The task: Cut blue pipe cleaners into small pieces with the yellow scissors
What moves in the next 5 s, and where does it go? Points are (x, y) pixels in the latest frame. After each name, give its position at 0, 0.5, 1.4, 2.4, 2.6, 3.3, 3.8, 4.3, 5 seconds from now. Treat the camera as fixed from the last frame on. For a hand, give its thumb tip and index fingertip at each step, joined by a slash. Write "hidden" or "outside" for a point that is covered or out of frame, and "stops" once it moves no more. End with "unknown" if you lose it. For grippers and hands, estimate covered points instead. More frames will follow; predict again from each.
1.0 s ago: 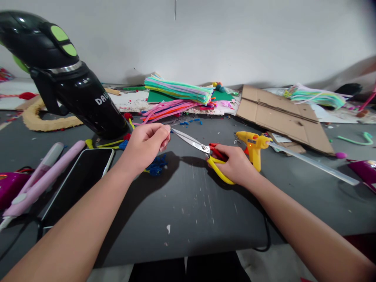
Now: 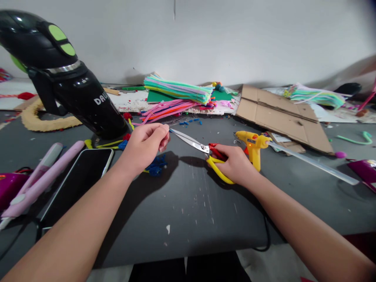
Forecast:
left hand: (170, 128)/(165, 143) (169, 128)/(167, 142) (168, 131)/(167, 138) (170, 131)/(168, 138) stops

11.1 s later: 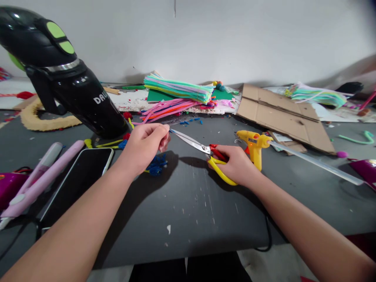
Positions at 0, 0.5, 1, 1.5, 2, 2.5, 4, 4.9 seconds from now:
scissors with yellow and red handles: (206, 150) (207, 148) (206, 149) (206, 149) (208, 147) (211, 135) (215, 132) (216, 132)
short blue pipe cleaner piece: (171, 131) (171, 131) (170, 130) (171, 130) (171, 130) (195, 147) (201, 151) (200, 152)
left hand: (170, 128)/(164, 144) (169, 128)/(163, 143) (170, 128)/(163, 143) (170, 128)/(164, 143) (171, 127)/(165, 143) (194, 143)/(189, 158) (201, 153)/(198, 156) (202, 152)/(199, 157)
right hand: (212, 162)/(223, 163) (214, 161)/(224, 162) (211, 162)/(223, 163) (212, 162)/(223, 163) (213, 161)/(222, 162) (200, 151)/(203, 155) (205, 150)/(211, 159) (204, 150)/(210, 160)

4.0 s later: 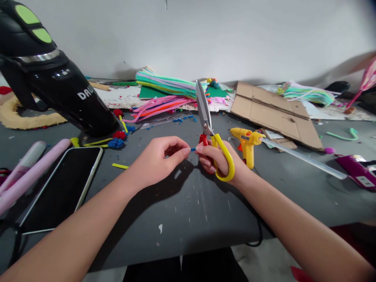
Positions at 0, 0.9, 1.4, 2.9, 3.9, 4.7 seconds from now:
scissors with yellow and red handles: (207, 129) (207, 129) (207, 130) (196, 150) (200, 146) (197, 149)
short blue pipe cleaner piece: (193, 149) (192, 150) (192, 149) (157, 133) (159, 130) (159, 133)
left hand: (192, 151)/(190, 154) (194, 150)/(191, 155) (192, 152)/(190, 155) (157, 134)/(154, 137) (156, 133)/(156, 134) (159, 135)/(158, 139)
right hand: (197, 148)/(203, 157) (196, 148)/(202, 157) (196, 148)/(203, 158) (199, 160)/(214, 161) (200, 159)/(216, 159) (206, 160)/(213, 159)

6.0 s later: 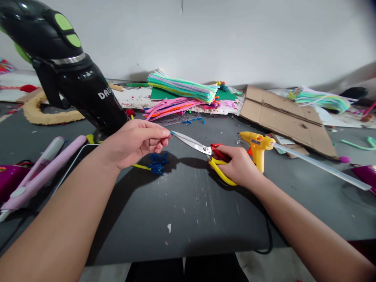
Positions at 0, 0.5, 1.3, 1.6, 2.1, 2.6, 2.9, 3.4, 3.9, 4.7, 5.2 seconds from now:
scissors with yellow and red handles: (207, 150) (207, 150) (207, 151) (207, 150) (215, 135) (213, 136) (214, 136) (216, 135) (216, 135) (213, 146) (209, 149)
short blue pipe cleaner piece: (173, 133) (173, 134) (172, 134) (172, 133) (193, 145) (200, 151) (200, 152) (203, 153) (202, 154) (180, 129) (172, 129)
left hand: (171, 135)/(169, 139) (171, 135)/(169, 140) (170, 134)/(168, 139) (170, 135)/(168, 140) (191, 145)/(190, 151) (199, 152)/(197, 158) (199, 151)/(198, 156) (201, 155)/(200, 153) (202, 158)/(201, 156) (177, 133)/(177, 134) (171, 134)/(170, 134)
right hand: (216, 162)/(224, 163) (219, 162)/(226, 163) (217, 163)/(223, 163) (217, 161)/(224, 162) (204, 154)/(206, 157) (202, 158)/(205, 159) (204, 155)/(206, 159) (207, 153)/(212, 158) (207, 154)/(212, 159) (208, 162)/(223, 162) (214, 162)/(222, 163)

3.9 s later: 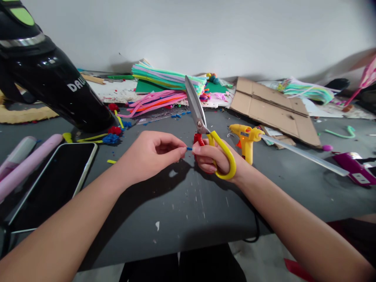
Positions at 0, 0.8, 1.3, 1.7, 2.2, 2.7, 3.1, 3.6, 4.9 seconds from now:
scissors with yellow and red handles: (203, 128) (201, 140) (198, 144) (198, 144) (197, 146) (198, 145) (197, 145) (196, 146) (197, 141)
short blue pipe cleaner piece: (189, 149) (163, 123) (156, 124) (157, 126) (156, 129) (155, 127) (157, 128) (156, 129) hidden
left hand: (189, 153)/(188, 150) (160, 127)/(161, 129) (154, 128)/(154, 128) (154, 130)/(155, 131) (154, 133)/(152, 134) (154, 132)/(153, 133) (155, 131)/(154, 133) (157, 133)/(154, 136) (144, 134)/(136, 138)
right hand: (194, 149)/(199, 153) (196, 157)/(212, 156) (204, 156)/(211, 157) (208, 158)/(210, 157) (205, 158)/(211, 157) (208, 156)/(214, 156) (203, 158)/(211, 158) (204, 157)/(211, 157) (202, 154)/(209, 155)

